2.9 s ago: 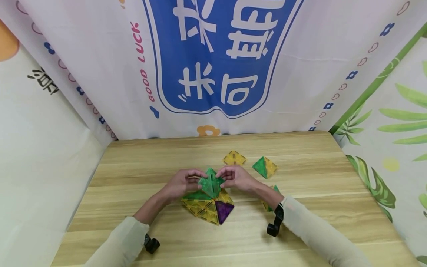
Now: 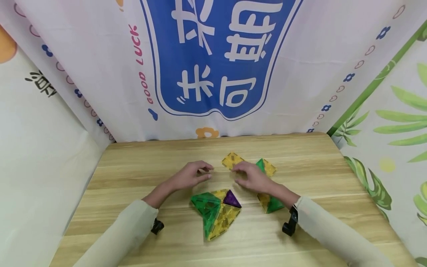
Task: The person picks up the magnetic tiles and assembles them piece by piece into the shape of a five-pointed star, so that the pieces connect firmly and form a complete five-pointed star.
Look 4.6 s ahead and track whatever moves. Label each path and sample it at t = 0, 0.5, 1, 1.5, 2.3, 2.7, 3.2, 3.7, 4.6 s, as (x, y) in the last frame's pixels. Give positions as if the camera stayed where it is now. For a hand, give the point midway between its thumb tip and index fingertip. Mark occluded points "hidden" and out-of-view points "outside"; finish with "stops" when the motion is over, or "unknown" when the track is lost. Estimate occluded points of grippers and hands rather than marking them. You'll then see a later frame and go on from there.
yellow magnetic tile pair: (232, 160) (232, 162) (232, 161) (229, 164) (225, 171) (220, 177) (217, 185) (218, 186) (217, 188)
left hand: (207, 173) (212, 158) (218, 160) (217, 162) (213, 167) (208, 174) (206, 182) (206, 186) (213, 186)
right hand: (227, 176) (232, 160) (229, 162) (225, 165) (222, 167) (217, 174) (217, 182) (216, 184) (216, 203)

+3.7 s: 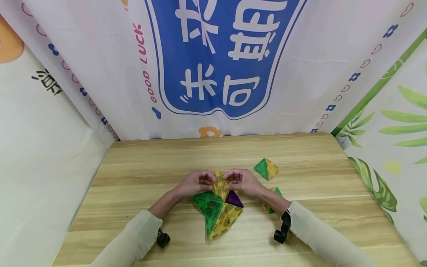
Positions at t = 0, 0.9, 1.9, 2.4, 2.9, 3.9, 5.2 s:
magnetic tile star assembly: (222, 210) (220, 209) (218, 196) (217, 192) (213, 191) stops
yellow magnetic tile pair: (220, 185) (219, 187) (202, 184) (202, 187) (197, 184) stops
green and yellow magnetic tile pair: (272, 202) (272, 202) (272, 202) (272, 202) (272, 202) (270, 200) (264, 197)
left hand: (209, 185) (216, 185) (197, 183) (210, 177) (238, 182) (257, 195) (253, 192)
right hand: (219, 183) (219, 202) (214, 188) (225, 181) (255, 185) (268, 201) (263, 197)

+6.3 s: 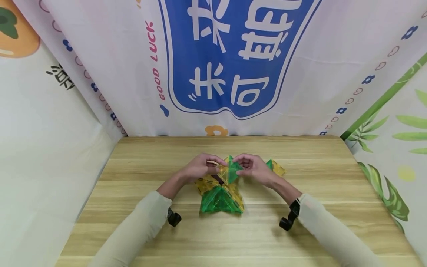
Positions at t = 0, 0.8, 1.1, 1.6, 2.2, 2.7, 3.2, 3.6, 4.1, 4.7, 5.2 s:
magnetic tile star assembly: (222, 193) (222, 193) (222, 193) (220, 191) (222, 190) (223, 184) (217, 180) stops
green magnetic tile pair: (211, 201) (211, 201) (211, 201) (211, 200) (217, 202) (229, 193) stops
green and yellow magnetic tile pair: (228, 171) (221, 169) (220, 171) (221, 173) (218, 174) (209, 171) (203, 169) stops
left hand: (218, 168) (209, 168) (208, 170) (214, 168) (211, 173) (206, 174) (212, 164) (244, 161) (261, 169) (260, 171) (263, 173)
right hand: (229, 168) (220, 167) (219, 169) (225, 192) (230, 194) (232, 175) (238, 166) (262, 165) (273, 169) (271, 171) (271, 174)

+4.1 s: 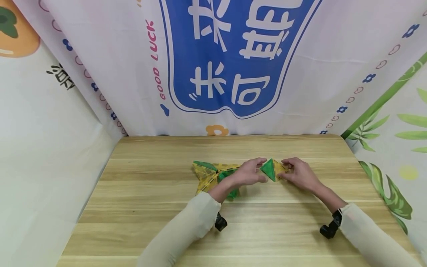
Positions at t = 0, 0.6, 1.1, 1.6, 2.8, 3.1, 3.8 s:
green and yellow magnetic tile pair: (274, 169) (274, 170) (274, 172) (276, 176) (254, 170) (238, 161) (220, 157)
left hand: (261, 168) (261, 170) (263, 172) (265, 176) (242, 165) (226, 155) (208, 151)
right hand: (274, 168) (272, 171) (272, 173) (272, 178) (253, 168) (237, 160) (220, 156)

